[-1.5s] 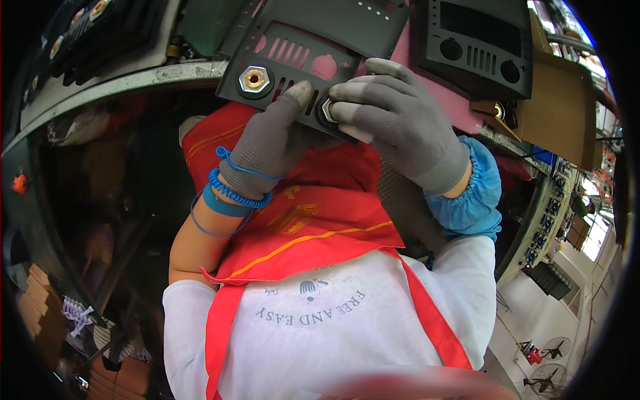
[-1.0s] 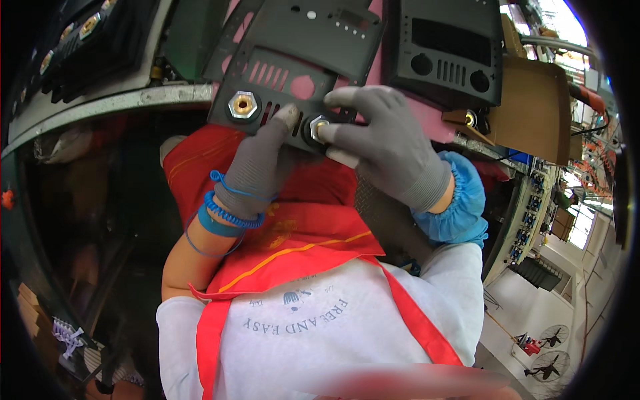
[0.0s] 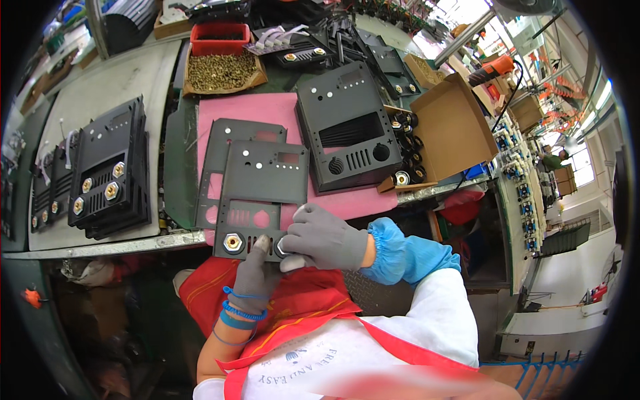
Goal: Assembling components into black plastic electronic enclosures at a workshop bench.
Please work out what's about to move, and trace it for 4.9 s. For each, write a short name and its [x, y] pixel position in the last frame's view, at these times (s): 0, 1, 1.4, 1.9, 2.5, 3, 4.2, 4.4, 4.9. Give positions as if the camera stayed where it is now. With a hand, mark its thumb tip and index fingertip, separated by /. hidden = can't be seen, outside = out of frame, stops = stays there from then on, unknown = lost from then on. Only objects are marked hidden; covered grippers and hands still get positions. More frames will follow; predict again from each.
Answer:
black panel with cutouts: [262, 193] [263, 195] [262, 199] [260, 197] [196, 158] [93, 116] [108, 135] stops
black panel with cutouts: [222, 160] [222, 160] [222, 160] [222, 160] [222, 160] [222, 160] [222, 160] [222, 160] [249, 178]
silver hex nut with black collar: [282, 247] [282, 247] [281, 248] [285, 246] [261, 224] hidden [115, 157] stops
left hand: [261, 237]/[283, 233] [260, 235]/[280, 230] [260, 237]/[279, 233] [265, 241]/[282, 232] [227, 240]/[232, 224] [58, 222]/[66, 218] [56, 227]/[50, 219] [162, 241]/[147, 220] [264, 242]/[264, 235]
right hand: [291, 262]/[287, 247] [291, 255]/[285, 248] [290, 258]/[277, 250] [292, 255]/[282, 240] [244, 272]/[214, 216] [106, 179]/[85, 145] [354, 163]/[359, 132] [448, 140]/[448, 130] [398, 143]/[409, 136]

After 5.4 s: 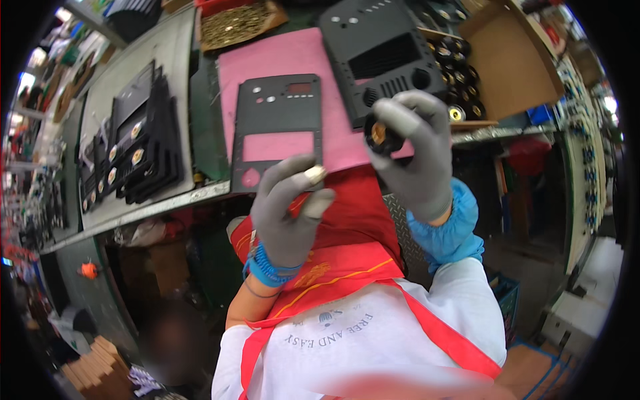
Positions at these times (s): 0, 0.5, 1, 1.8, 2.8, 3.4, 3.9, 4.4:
black panel with cutouts: [278, 128] [278, 128] [278, 128] [278, 128] [278, 128] [278, 128] [282, 149] [277, 139]
black and brass socket: [381, 134] [274, 185] [262, 212] [263, 213] [283, 213] [273, 205] [285, 206] hidden
silver hex nut with black collar: hidden [282, 181] [276, 194] [267, 213] [283, 211] [276, 154] [297, 192] [273, 194]
left hand: [329, 191]/[315, 169] [271, 202]/[263, 187] [274, 230]/[280, 202] [238, 222]/[268, 200] [263, 210]/[293, 200] [256, 212]/[272, 201] [261, 215]/[290, 193] [273, 210]/[286, 191]
right hand: [379, 145]/[375, 104] [289, 196]/[276, 172] [279, 212]/[264, 204] [284, 220]/[268, 203] [296, 228]/[284, 211] [283, 168]/[281, 155] [308, 203]/[301, 190] [289, 204]/[278, 190]

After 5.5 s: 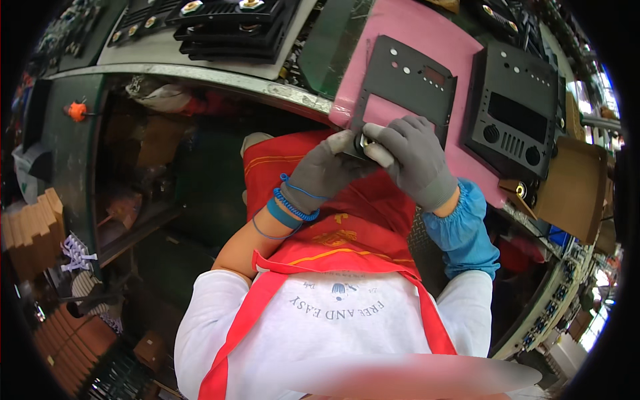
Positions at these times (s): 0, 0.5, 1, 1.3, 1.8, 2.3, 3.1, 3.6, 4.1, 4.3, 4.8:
black and brass socket: hidden hidden [370, 145] [369, 144] [363, 141] [360, 137] [354, 135] [354, 127] [360, 131] stops
silver hex nut with black collar: [366, 143] [375, 150] [372, 145] [374, 144] [368, 141] [363, 138] [361, 135] [354, 127] [360, 131] stops
black and brass socket: hidden hidden hidden hidden hidden hidden hidden hidden [533, 194] [558, 191] [429, 150]
silver hex nut with black collar: hidden hidden hidden hidden hidden hidden hidden hidden hidden [561, 186] [439, 153]
left hand: [340, 130]/[370, 135] [343, 136]/[374, 138] [339, 133]/[370, 135] [335, 131]/[366, 135] [326, 129]/[360, 131] [328, 126]/[359, 130] [323, 123]/[354, 126] [317, 113]/[348, 112] [282, 117]/[310, 129] [278, 130]/[290, 121] [414, 169]/[426, 148]
right hand: [380, 153]/[382, 135] [384, 157]/[374, 134] [390, 152]/[374, 117] [391, 147]/[381, 111] [388, 144]/[370, 109] [386, 149]/[367, 109] [374, 155]/[364, 119] [487, 153]/[498, 137] [525, 192]/[539, 188] [540, 188]/[565, 183] [436, 170]/[439, 130]

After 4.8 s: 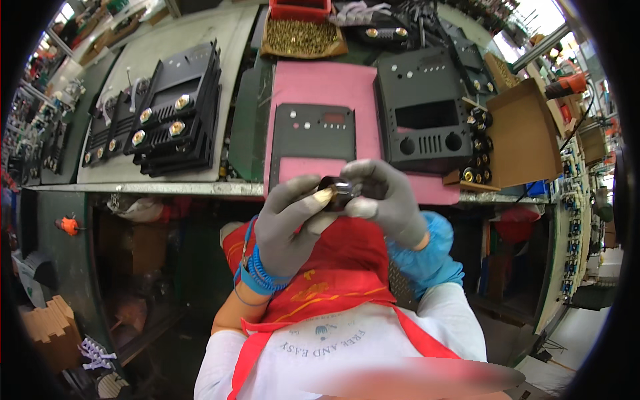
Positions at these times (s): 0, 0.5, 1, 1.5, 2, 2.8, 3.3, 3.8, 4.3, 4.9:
black panel with cutouts: [313, 152] [313, 152] [313, 152] [313, 152] [310, 173] [315, 165] [320, 166] [319, 168] [258, 113] [167, 90]
black and brass socket: [285, 200] [285, 200] [285, 200] [285, 200] [270, 202] [277, 197] [283, 198] [282, 196] [211, 158] [138, 125]
silver hex nut with black collar: [285, 200] [285, 200] [285, 200] [285, 200] [270, 202] [277, 197] [283, 198] [282, 196] [211, 158] [138, 125]
black and brass socket: [335, 193] [305, 206] [295, 215] [301, 239] [320, 229] hidden hidden [336, 212] [278, 180] hidden
silver hex nut with black collar: [345, 191] [312, 207] [303, 215] [321, 217] [318, 174] [325, 214] [332, 212] [336, 212] [278, 180] hidden
left hand: [329, 214]/[326, 194] [285, 211]/[295, 201] [277, 216]/[304, 204] [283, 240]/[305, 231] [295, 231]/[320, 221] [306, 202]/[325, 206] [312, 202]/[331, 205] [314, 199]/[329, 200] [251, 172]/[257, 159] [120, 124]/[127, 116]
right hand: [348, 206]/[343, 171] [314, 255]/[302, 266] [311, 236]/[310, 217] [325, 234]/[321, 220] [323, 187]/[325, 174] [333, 226]/[330, 214] [336, 224]/[336, 208] [351, 214]/[358, 201] [267, 210]/[238, 165] [165, 141]/[152, 120]

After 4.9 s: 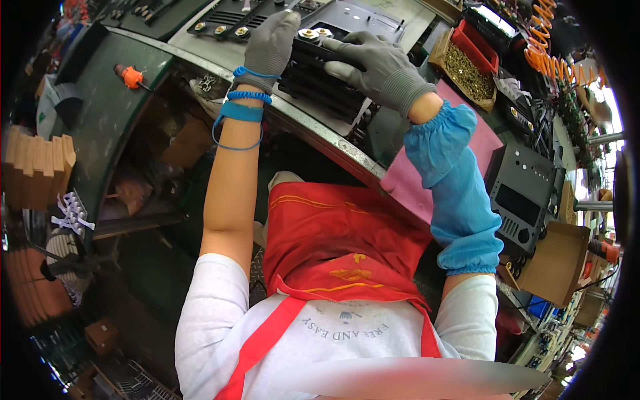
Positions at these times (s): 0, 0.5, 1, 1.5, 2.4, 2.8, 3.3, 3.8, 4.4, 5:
stack of black panels: [518, 202] [518, 202] [513, 199] [510, 209] [455, 174] stops
black panel with cutouts: hidden hidden hidden hidden [459, 160] [459, 160] [459, 160] [459, 160] [454, 166] [444, 167]
black and brass socket: hidden hidden hidden [510, 235] [457, 239] [411, 222] [402, 235] [394, 214] [407, 206] [407, 206]
silver hex nut with black collar: hidden hidden hidden hidden hidden [419, 229] [404, 241] [415, 225] [441, 184] [430, 187]
left hand: [290, 18]/[294, 17] [297, 22]/[288, 10] [482, 235]/[508, 201] [472, 246]/[496, 215] [443, 251]/[465, 231] [406, 250]/[402, 216] [384, 227]/[403, 221] [384, 207]/[400, 214] [380, 198]/[403, 202] [386, 181]/[412, 194]
right hand: [335, 69]/[331, 41] [508, 315]/[504, 294] [515, 251]/[526, 240] [509, 242]/[521, 227] [453, 261]/[472, 215] [412, 246]/[428, 222] [466, 218]/[476, 204] [411, 239]/[427, 222] [440, 197]/[447, 188] [431, 202]/[439, 193]

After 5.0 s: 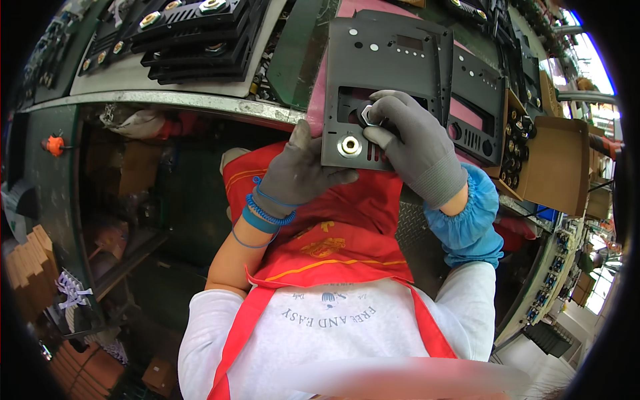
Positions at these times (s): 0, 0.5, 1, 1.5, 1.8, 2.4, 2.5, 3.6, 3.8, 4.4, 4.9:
black panel with cutouts: [380, 85] [378, 83] [388, 84] [389, 82] [387, 82] [388, 83] [384, 85] [308, 71] stops
black and brass socket: [349, 146] hidden hidden hidden hidden [358, 143] [353, 141] [251, 107] stops
silver hex nut with black collar: [370, 115] [343, 139] [353, 141] [353, 144] [355, 143] [357, 143] [353, 141] [251, 107] stops
black and brass socket: hidden hidden hidden hidden hidden hidden hidden [515, 128] [526, 132] [377, 153] [334, 169]
left hand: [308, 128]/[350, 130] [312, 125]/[352, 123] [320, 125]/[362, 126] [326, 127]/[365, 129] [321, 127]/[364, 128] [313, 128]/[355, 128] [313, 125]/[355, 127] [226, 93]/[218, 112] [223, 100]/[215, 115] [376, 195]/[372, 157] [316, 187]/[318, 170]
right hand: [375, 134]/[381, 119] [369, 155]/[351, 134] [364, 162]/[367, 141] [375, 164]/[363, 148] [373, 171]/[364, 149] [371, 163]/[378, 141] [372, 155]/[379, 134] [512, 132]/[521, 123] [520, 137]/[532, 126] [407, 166]/[377, 122] [345, 200]/[337, 194]

